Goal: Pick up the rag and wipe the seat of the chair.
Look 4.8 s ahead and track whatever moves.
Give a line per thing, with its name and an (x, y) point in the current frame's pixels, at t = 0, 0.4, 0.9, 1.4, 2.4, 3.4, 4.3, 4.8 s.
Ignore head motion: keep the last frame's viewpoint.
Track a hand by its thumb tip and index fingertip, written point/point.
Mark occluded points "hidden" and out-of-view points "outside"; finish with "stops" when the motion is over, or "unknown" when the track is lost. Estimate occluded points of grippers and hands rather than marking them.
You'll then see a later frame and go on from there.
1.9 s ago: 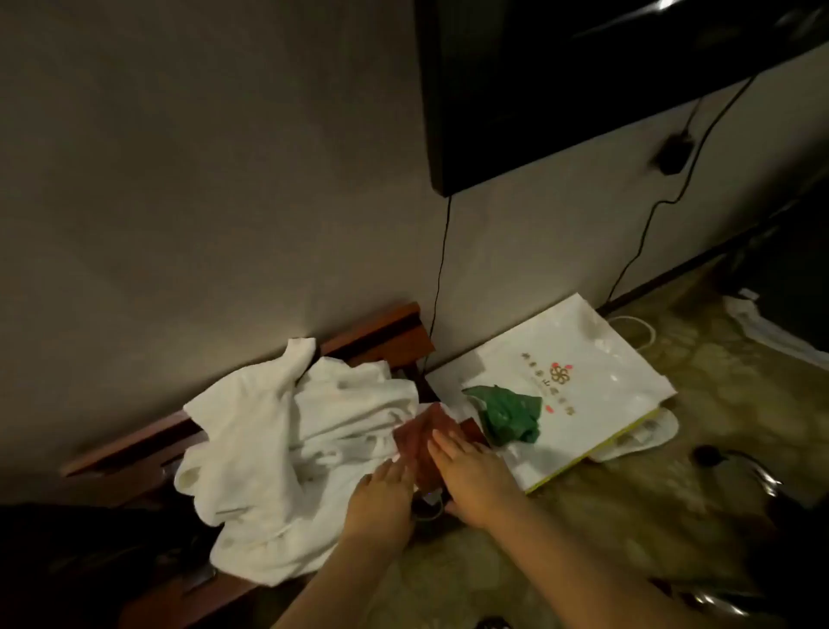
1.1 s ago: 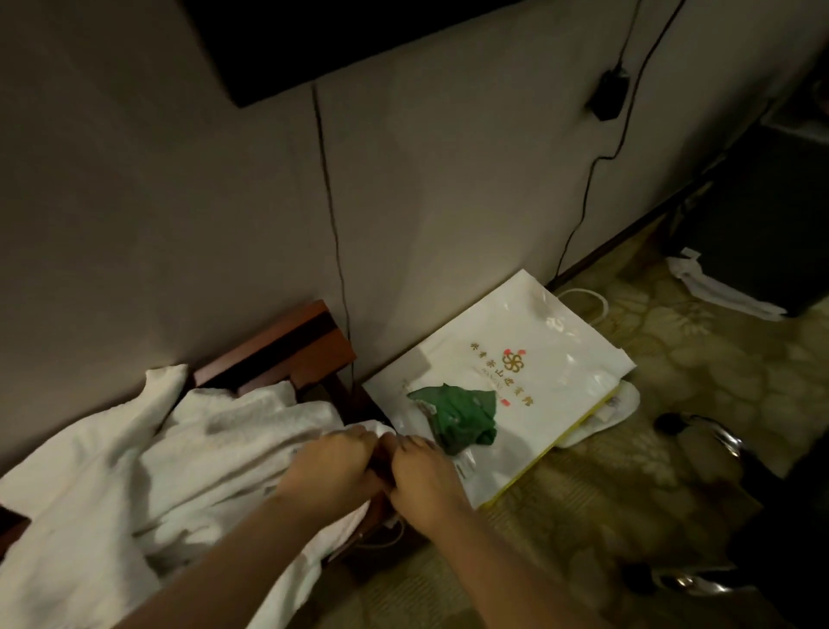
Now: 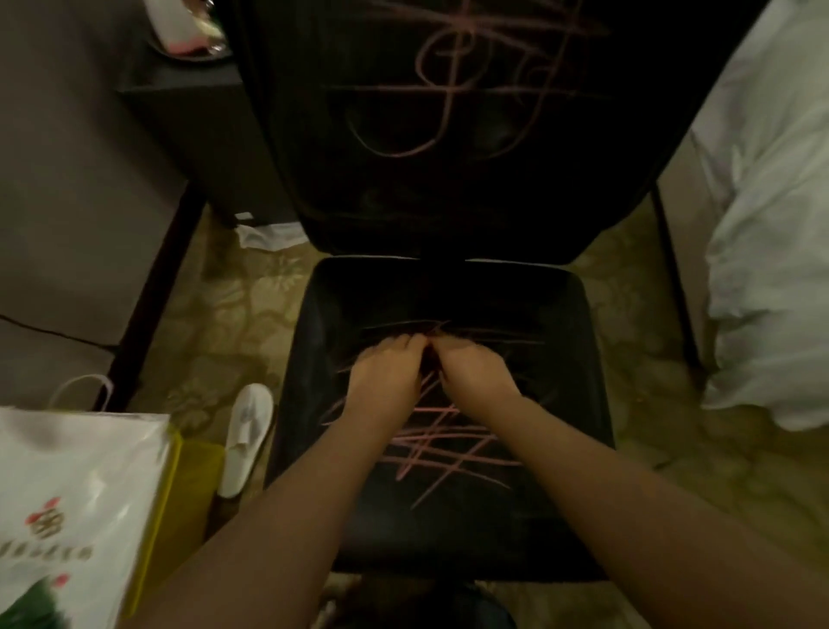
reddish-brown rag: (430, 350) (446, 374) (395, 434) (407, 375) (460, 332) (346, 405) (408, 491) (440, 435)
left hand: (416, 360)/(426, 334) (379, 383)/(383, 358) (327, 357)/(317, 331) (348, 350)/(337, 321) (321, 331)/(309, 309) (289, 355)/(282, 340) (365, 376)/(352, 348) (421, 394)/(410, 361)
right hand: (440, 355)/(425, 331) (408, 413)/(429, 370) (386, 493)/(372, 435) (382, 407)/(381, 372) (441, 361)/(441, 317) (328, 458)/(309, 416) (413, 563)/(374, 507) (387, 472)/(391, 429)

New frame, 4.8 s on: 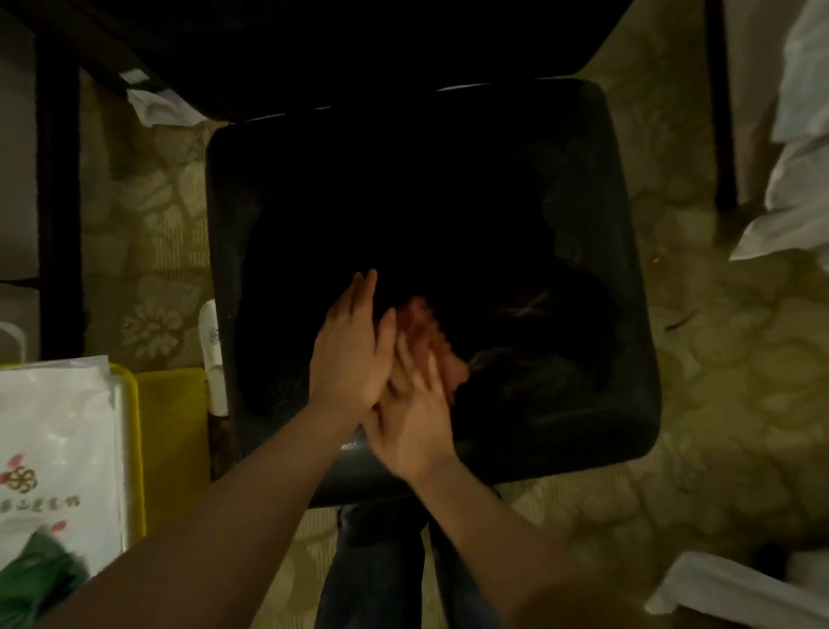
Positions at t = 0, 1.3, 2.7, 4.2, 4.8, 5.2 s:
reddish-brown rag: (425, 350) (477, 310) (480, 225) (592, 61) (304, 170) (268, 136)
left hand: (390, 306)/(370, 262) (432, 272)/(410, 226) (431, 197)/(416, 188) (368, 200)/(353, 162) (319, 274)/(211, 261) (299, 287)/(211, 266)
right hand: (363, 403)/(361, 351) (426, 360)/(418, 311) (445, 279)/(432, 227) (565, 85)/(562, 43) (330, 230)/(281, 191) (241, 175)/(247, 147)

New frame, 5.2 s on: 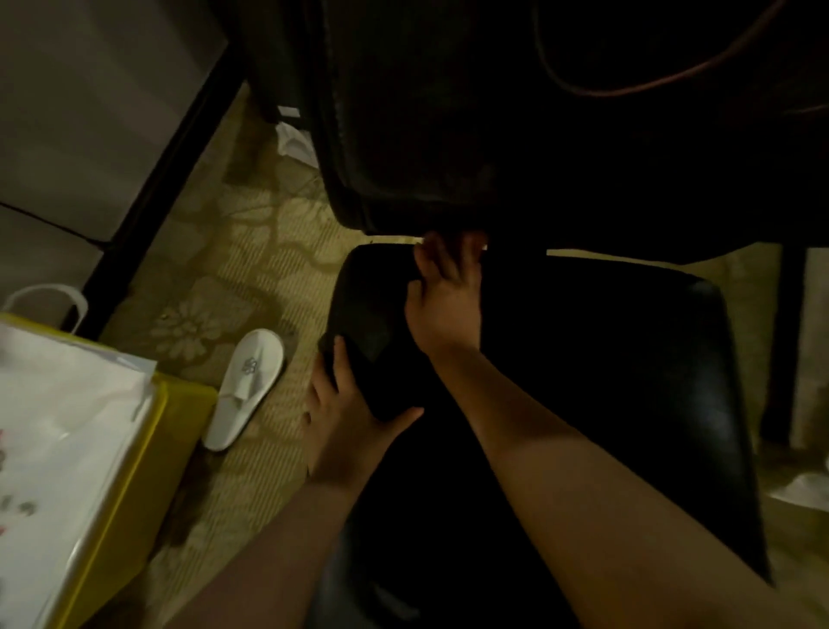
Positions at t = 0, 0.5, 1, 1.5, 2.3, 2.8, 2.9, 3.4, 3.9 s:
reddish-brown rag: (451, 253) (443, 281) (373, 304) (344, 307) (356, 532) (376, 449) (381, 456) (379, 614) (332, 603)
left hand: (430, 411)/(338, 343) (360, 439)/(314, 364) (362, 447)/(325, 366) (299, 376)/(314, 369) (287, 362)/(317, 368) (334, 382)/(335, 364) (346, 389)/(337, 359) (354, 396)/(355, 359) (390, 466)/(376, 405)
right hand: (416, 279)/(420, 248) (452, 300)/(445, 250) (352, 328)/(353, 304) (317, 337)/(312, 314) (337, 583)/(310, 541) (323, 485)/(319, 455) (315, 483)/(328, 449) outside/(347, 620) outside

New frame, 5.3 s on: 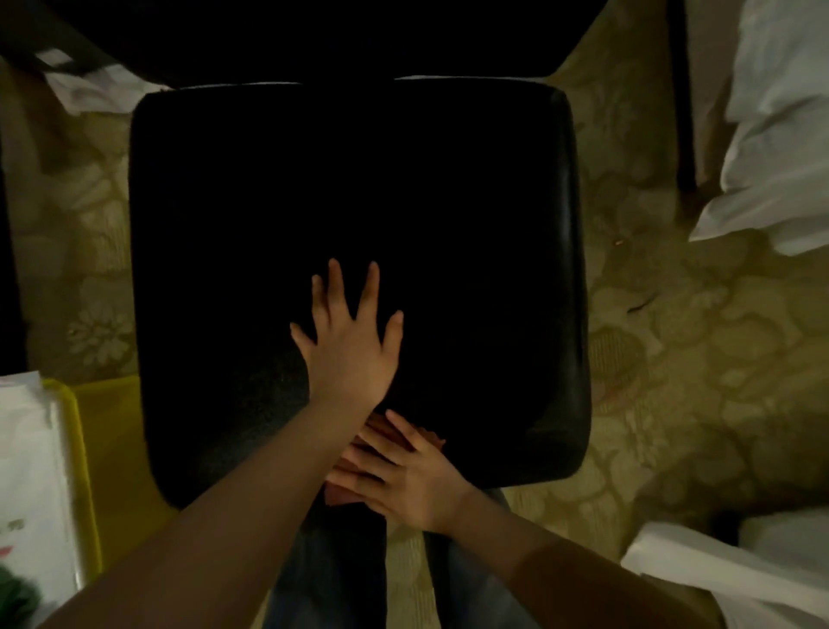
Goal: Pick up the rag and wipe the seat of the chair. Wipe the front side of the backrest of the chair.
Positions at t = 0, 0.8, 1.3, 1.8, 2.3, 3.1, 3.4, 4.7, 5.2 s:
reddish-brown rag: (380, 457) (446, 428) (593, 274) (596, 278) (503, 106) hidden hidden hidden hidden
left hand: (393, 313)/(367, 260) (505, 280)/(482, 219) (505, 279)/(478, 214) (451, 233)/(411, 152) (406, 189)/(385, 148) unknown
right hand: (363, 484)/(330, 455) (417, 457)/(412, 415) (589, 269)/(599, 253) (598, 271)/(593, 257) (469, 109)/(483, 69) unknown

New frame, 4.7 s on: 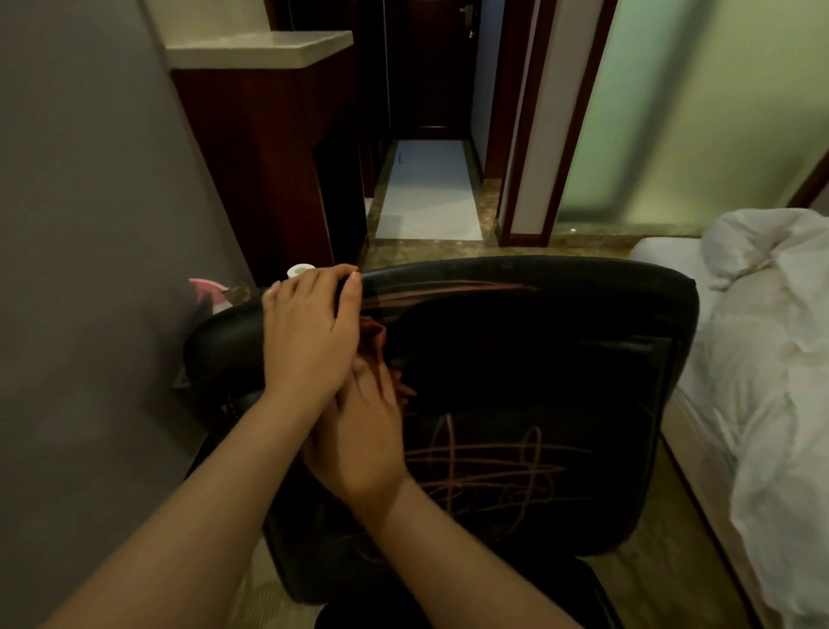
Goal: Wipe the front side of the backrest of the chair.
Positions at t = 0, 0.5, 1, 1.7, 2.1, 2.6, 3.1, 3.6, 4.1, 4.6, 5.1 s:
reddish-brown rag: (376, 363) (472, 333) (460, 335) (319, 366) (451, 337) (333, 295) (234, 332) (492, 307) (530, 302) (540, 255) (627, 260)
left hand: (352, 275)/(360, 267) (346, 273)/(359, 263) (189, 336)/(226, 335) (197, 338)/(219, 332) (188, 342)/(214, 342) (195, 341)/(222, 349) (142, 340)/(198, 344) (140, 316)/(212, 347) (512, 249)/(494, 247) (517, 219)/(481, 257) (533, 242)/(496, 257)
right hand: (297, 400)/(313, 352) (428, 350)/(435, 324) (417, 354)/(427, 329) (277, 400)/(268, 372) (414, 364)/(414, 334) (335, 337)/(279, 288) (164, 373)/(178, 329) (477, 352)/(447, 316) (524, 348)/(495, 323) (485, 280)/(484, 235) (579, 267)/(575, 241)

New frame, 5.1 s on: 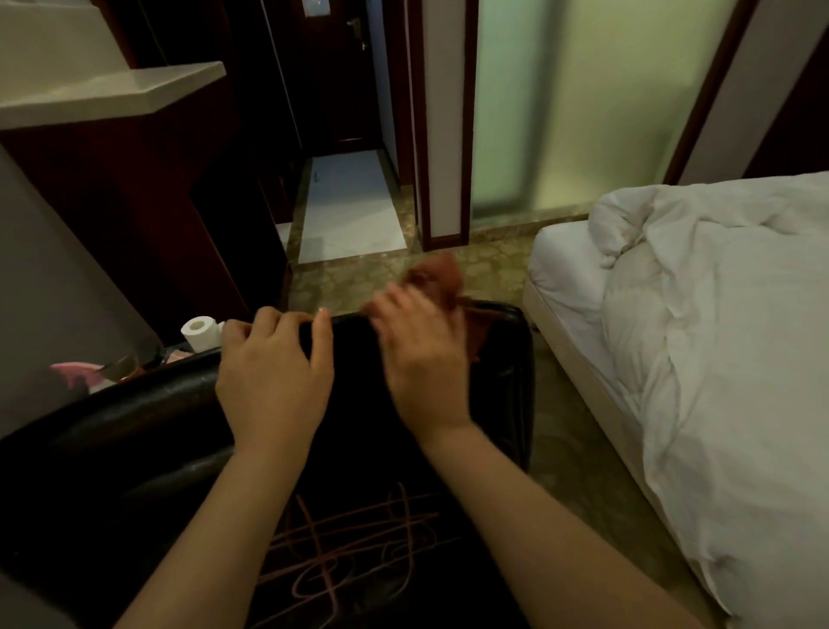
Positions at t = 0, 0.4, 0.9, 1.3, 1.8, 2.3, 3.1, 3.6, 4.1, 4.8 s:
reddish-brown rag: (433, 303) (530, 364) (507, 411) (522, 488) (545, 389) (521, 519) (519, 493) (507, 412) (442, 466) (301, 497)
left hand: (319, 311)/(304, 322) (350, 340)/(324, 314) (432, 410)/(411, 376) (440, 406)/(420, 373) (521, 401)/(505, 365) (499, 397)/(485, 367) (542, 398)/(523, 382) (458, 371)/(461, 352) (273, 467)/(265, 424) (143, 542)/(121, 490)
right hand: (385, 320)/(382, 291) (505, 376)/(510, 345) (518, 409)/(508, 388) (535, 479)/(512, 472) (525, 388)/(510, 361) (529, 513)/(514, 530) (530, 481)/(513, 472) (463, 412)/(466, 373) (396, 476)/(418, 431) (254, 513)/(260, 467)

